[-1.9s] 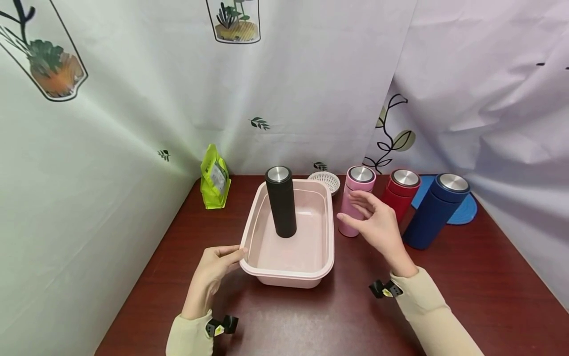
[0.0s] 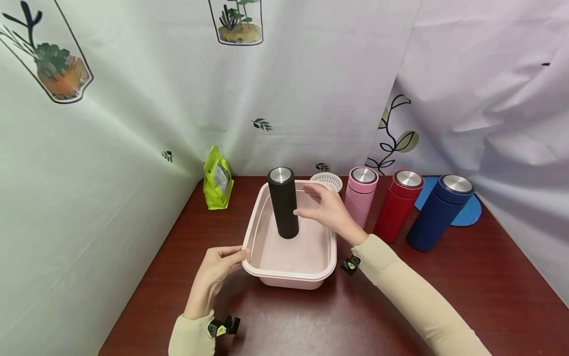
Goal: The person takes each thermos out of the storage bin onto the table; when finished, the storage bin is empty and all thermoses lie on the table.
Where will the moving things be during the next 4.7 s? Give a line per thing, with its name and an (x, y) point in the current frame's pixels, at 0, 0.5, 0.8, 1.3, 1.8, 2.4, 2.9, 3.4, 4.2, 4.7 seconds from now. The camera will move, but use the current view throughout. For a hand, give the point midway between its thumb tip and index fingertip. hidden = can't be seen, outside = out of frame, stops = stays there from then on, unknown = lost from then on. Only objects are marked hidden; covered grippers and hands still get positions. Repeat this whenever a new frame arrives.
black thermos with silver top: (284, 204) (284, 204) (284, 204) (283, 204) (284, 205) (290, 197) (301, 196) (317, 191) (366, 188) (404, 194)
right hand: (294, 199) (284, 198) (280, 197) (281, 202) (280, 202) (287, 199) (298, 197) (314, 196) (367, 196) (405, 203)

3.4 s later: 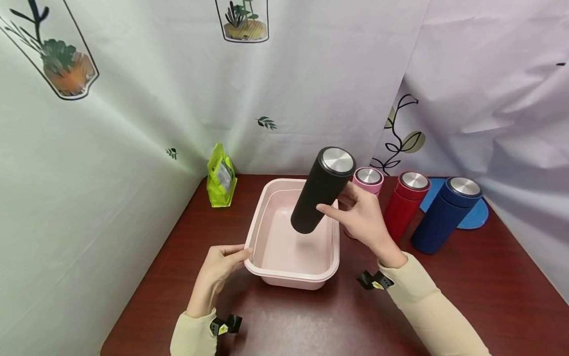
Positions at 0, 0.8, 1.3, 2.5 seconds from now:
black thermos with silver top: (321, 192) (372, 189) (410, 196) (441, 230)
right hand: (318, 196) (373, 198) (411, 206) (444, 237)

